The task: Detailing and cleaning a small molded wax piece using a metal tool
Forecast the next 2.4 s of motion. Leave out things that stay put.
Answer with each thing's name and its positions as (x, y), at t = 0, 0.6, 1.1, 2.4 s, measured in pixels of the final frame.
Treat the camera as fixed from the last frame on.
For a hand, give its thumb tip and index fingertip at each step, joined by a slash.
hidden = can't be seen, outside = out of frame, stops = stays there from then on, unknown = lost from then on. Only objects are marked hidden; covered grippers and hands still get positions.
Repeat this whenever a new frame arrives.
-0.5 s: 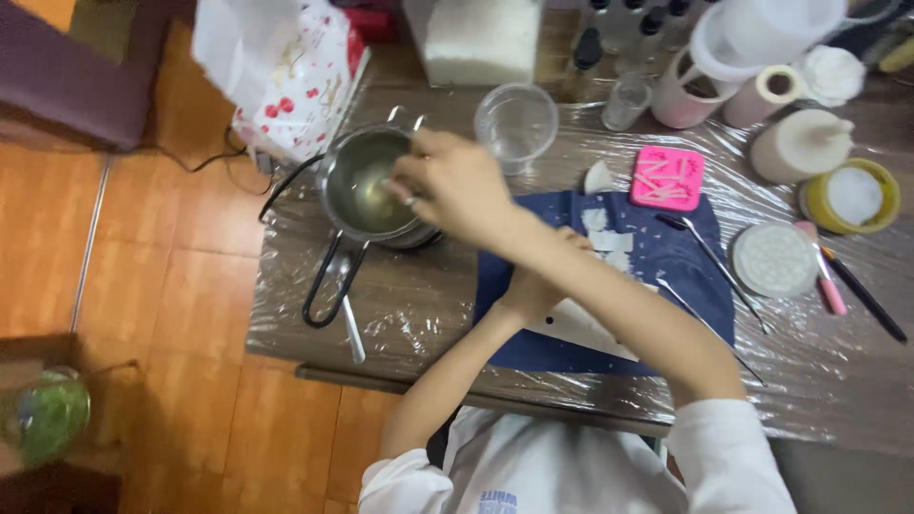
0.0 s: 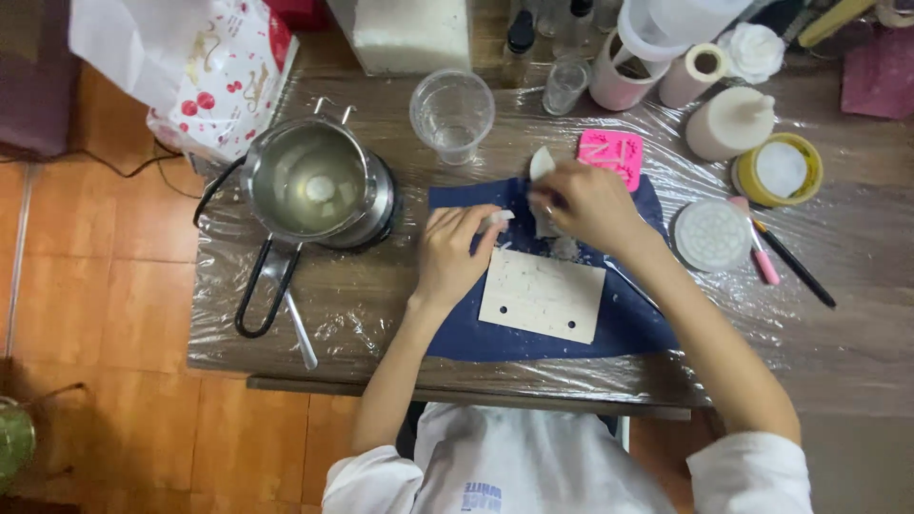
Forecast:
white wax chunk: (497, 218) (311, 188) stops
flat white wax scraps: (553, 233) (546, 230) (574, 232) (346, 183)
left hand: (503, 225)/(498, 215) (291, 202)/(292, 180) (376, 221)/(371, 239) (503, 282)/(500, 234)
right hand: (533, 202)/(540, 189) (540, 241)/(544, 215) (536, 204)/(541, 189) (590, 251)/(584, 226)

